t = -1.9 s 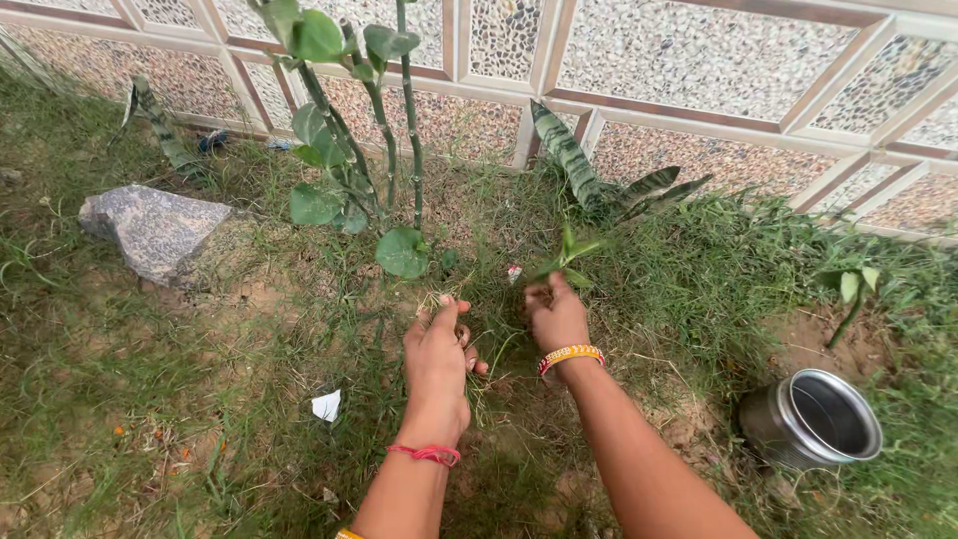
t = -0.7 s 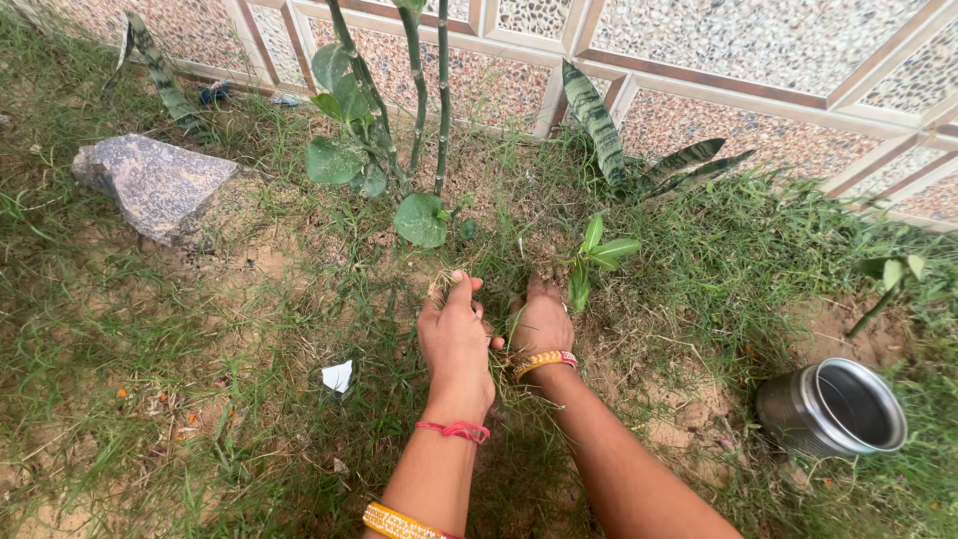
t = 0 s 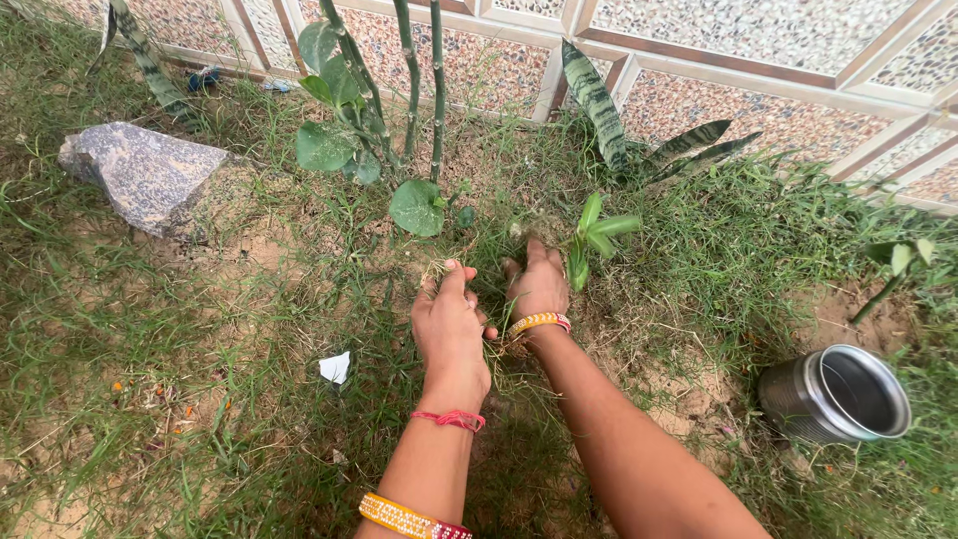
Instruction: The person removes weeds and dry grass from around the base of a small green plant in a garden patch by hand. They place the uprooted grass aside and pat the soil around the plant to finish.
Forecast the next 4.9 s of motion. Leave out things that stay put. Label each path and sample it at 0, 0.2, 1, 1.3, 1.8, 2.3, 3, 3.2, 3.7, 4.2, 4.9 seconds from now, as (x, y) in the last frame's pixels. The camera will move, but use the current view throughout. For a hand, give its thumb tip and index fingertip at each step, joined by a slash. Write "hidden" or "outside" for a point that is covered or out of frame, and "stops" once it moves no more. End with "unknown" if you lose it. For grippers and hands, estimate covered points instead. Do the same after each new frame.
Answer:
large bunch of green and dry grass: (449, 284) (444, 287) (456, 309) (457, 308) (473, 323) (509, 314) (539, 326) (504, 318) (484, 312) (464, 314) (480, 314)
left hand: (451, 263)/(469, 276) (447, 264)/(464, 276) (428, 266)/(446, 275) (429, 269)/(445, 278) (442, 272)/(451, 281) (518, 288)/(496, 301) (560, 338)/(540, 317) (507, 318)/(512, 310) (481, 310)/(485, 307) (455, 308)/(461, 306) (482, 303)/(485, 309)
right hand: (509, 263)/(531, 234) (494, 259)/(501, 236) (497, 279)/(498, 256) (507, 293)/(507, 279) (558, 350)/(542, 351) (584, 358)/(579, 346) (544, 362)/(539, 350) (570, 336)/(566, 316) (530, 413)/(496, 359) (519, 379)/(508, 362) (533, 387)/(520, 370)

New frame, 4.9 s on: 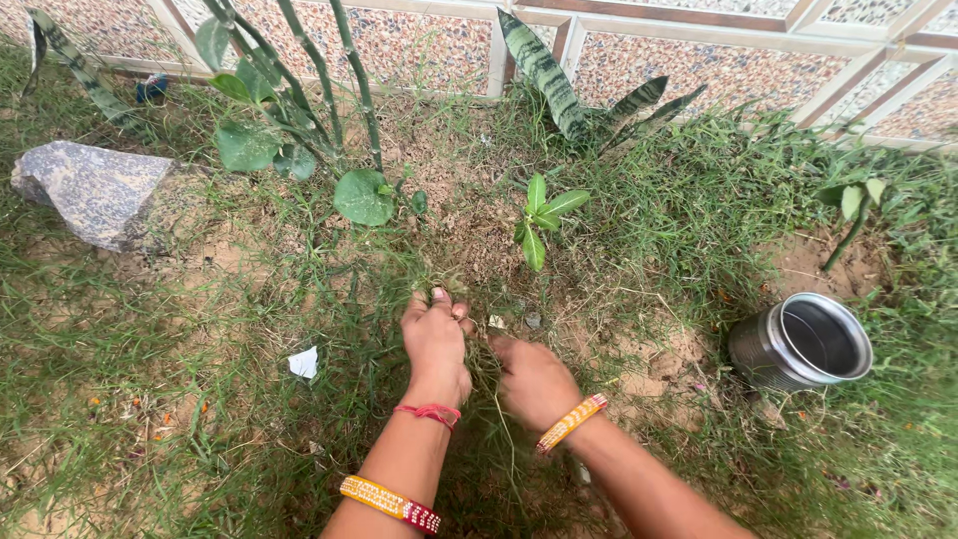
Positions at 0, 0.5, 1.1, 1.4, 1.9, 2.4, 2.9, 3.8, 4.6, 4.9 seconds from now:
large bunch of green and dry grass: (442, 299) (416, 283) (418, 279) (418, 280) (434, 304) (430, 310) (424, 308) (425, 308) (513, 310) (496, 307)
left hand: (443, 288)/(446, 294) (410, 275)/(420, 286) (418, 277)/(429, 281) (419, 280)/(431, 281) (458, 283)/(422, 314) (446, 326)/(405, 313) (442, 319)/(400, 310) (442, 317)/(403, 309) (559, 319)/(501, 295) (512, 310)/(488, 307)
right hand: (502, 367)/(490, 351) (570, 296)/(568, 274) (539, 290)/(530, 292) (550, 292)/(539, 301) (526, 340)/(518, 341) (523, 308)/(517, 297) (519, 290)/(501, 266) (504, 285)/(501, 278) (556, 329)/(550, 327) (523, 343)/(516, 334)

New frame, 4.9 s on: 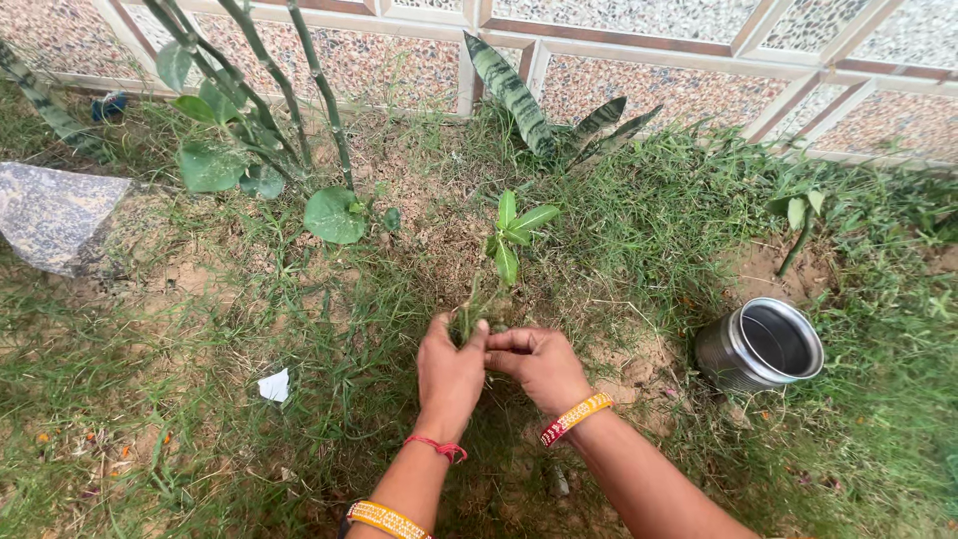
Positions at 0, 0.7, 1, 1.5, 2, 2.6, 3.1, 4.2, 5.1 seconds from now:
large bunch of green and dry grass: (467, 319) (389, 312) (413, 308) (411, 314) (427, 299) (383, 298) (383, 298) (395, 298) (434, 308)
left hand: (483, 322)/(460, 319) (401, 318)/(410, 316) (425, 315)/(430, 314) (422, 321)/(425, 320) (437, 299)/(449, 303) (395, 301)/(397, 294) (397, 305)/(393, 295) (408, 302)/(411, 297) (461, 326)/(429, 296)
right hand: (495, 353)/(488, 345) (460, 408)/(446, 380) (486, 391)/(464, 316) (465, 399)/(455, 377) (502, 389)/(501, 376) (463, 273)/(468, 240) (452, 247)/(467, 240) (521, 332)/(537, 346) (503, 342)/(494, 321)

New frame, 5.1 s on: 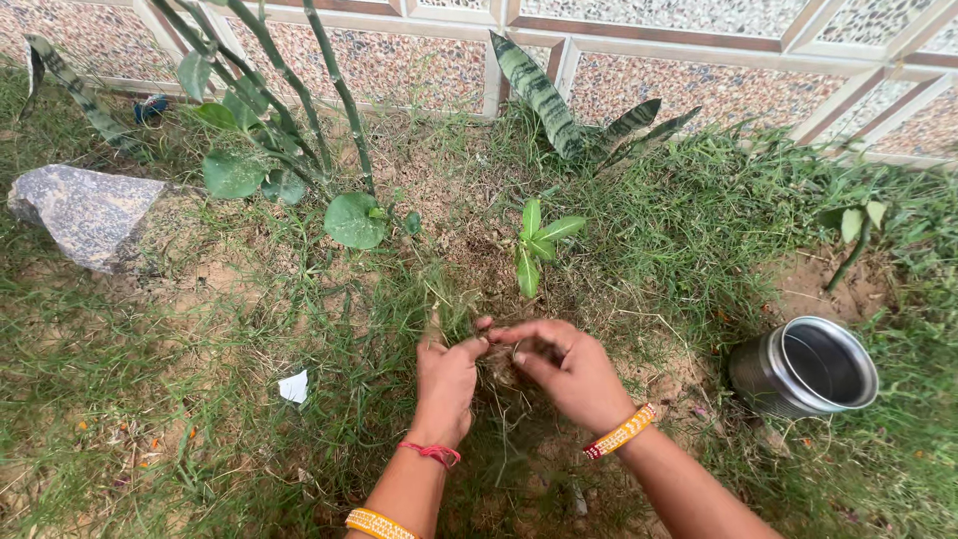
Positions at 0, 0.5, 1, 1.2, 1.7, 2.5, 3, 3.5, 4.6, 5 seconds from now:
large bunch of green and dry grass: (454, 317) (446, 313) (424, 325) (422, 333) (484, 322) (454, 311) (488, 310) (603, 258) (466, 273) (151, 309)
left hand: (480, 338)/(449, 305) (458, 331)/(445, 297) (404, 314)/(390, 283) (410, 323)/(392, 297) (469, 344)/(461, 307) (463, 312)/(449, 315) (530, 326)/(507, 320) (501, 305)/(520, 292) (482, 291)/(470, 279) (232, 288)/(86, 368)
right hand: (524, 358)/(515, 335) (546, 324)/(534, 299) (487, 438)/(494, 422) (447, 510)/(448, 448) (490, 416)/(479, 389) (505, 362)/(504, 313) (530, 353)/(528, 300) (621, 291)/(626, 261) (501, 370)/(500, 309) (517, 353)/(527, 292)

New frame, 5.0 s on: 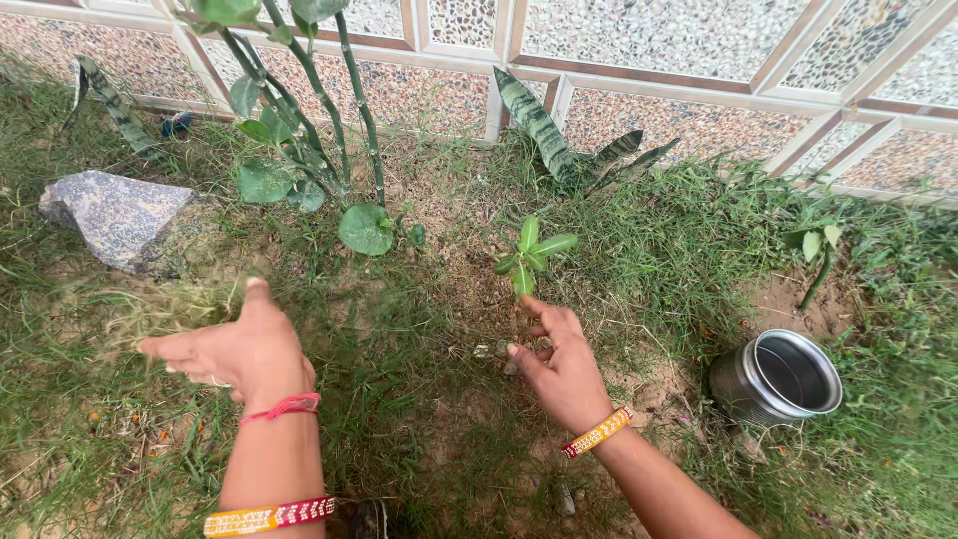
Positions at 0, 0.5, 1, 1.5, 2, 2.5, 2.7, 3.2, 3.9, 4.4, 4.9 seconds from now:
large bunch of green and dry grass: (180, 307) (205, 335) stops
left hand: (259, 286)/(130, 351) (527, 337)/(502, 271) (497, 302)/(436, 260) (451, 293)/(425, 271) (456, 295)/(427, 272) (475, 297)/(455, 277) (496, 306)/(484, 289) (509, 305)/(453, 281) (509, 313)/(480, 290) (504, 310)/(479, 287) (499, 304)/(475, 286)
right hand: (513, 349)/(522, 295) (526, 344)/(532, 298) (519, 330)/(516, 302) (515, 235)/(516, 230) (560, 205)/(562, 223) (568, 270)/(570, 272) (519, 282)/(518, 268) (537, 252)/(528, 235) (560, 252)/(540, 244) (549, 249)/(549, 242) (540, 259)/(534, 234)

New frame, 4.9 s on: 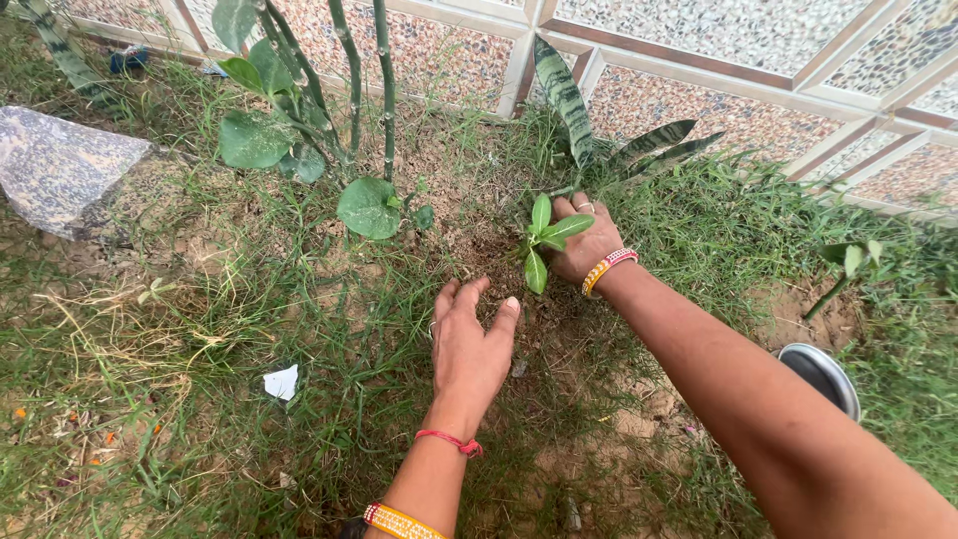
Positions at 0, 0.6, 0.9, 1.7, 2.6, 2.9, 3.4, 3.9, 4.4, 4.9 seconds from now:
small tuft of weeds: hidden (593, 231) (606, 301) (552, 371) (524, 347) (506, 325) (502, 327) (523, 336) (372, 252) hidden
left hand: (512, 305)/(483, 281) (495, 315)/(477, 281) (498, 312)/(479, 278) (567, 379)/(533, 389) (521, 362)/(511, 362) (509, 329)/(488, 328) (507, 345)/(522, 339) (517, 354)/(538, 352) (393, 242)/(407, 248) (404, 238)/(244, 245)
right hand: (550, 252)/(544, 224) (564, 251)/(570, 259) (599, 315)/(600, 322) (541, 402)/(538, 396) (574, 343)/(563, 332) (522, 375)/(510, 362) (518, 398)/(519, 364) (568, 336)/(566, 336) (542, 344)/(540, 328) (534, 346)/(528, 328)

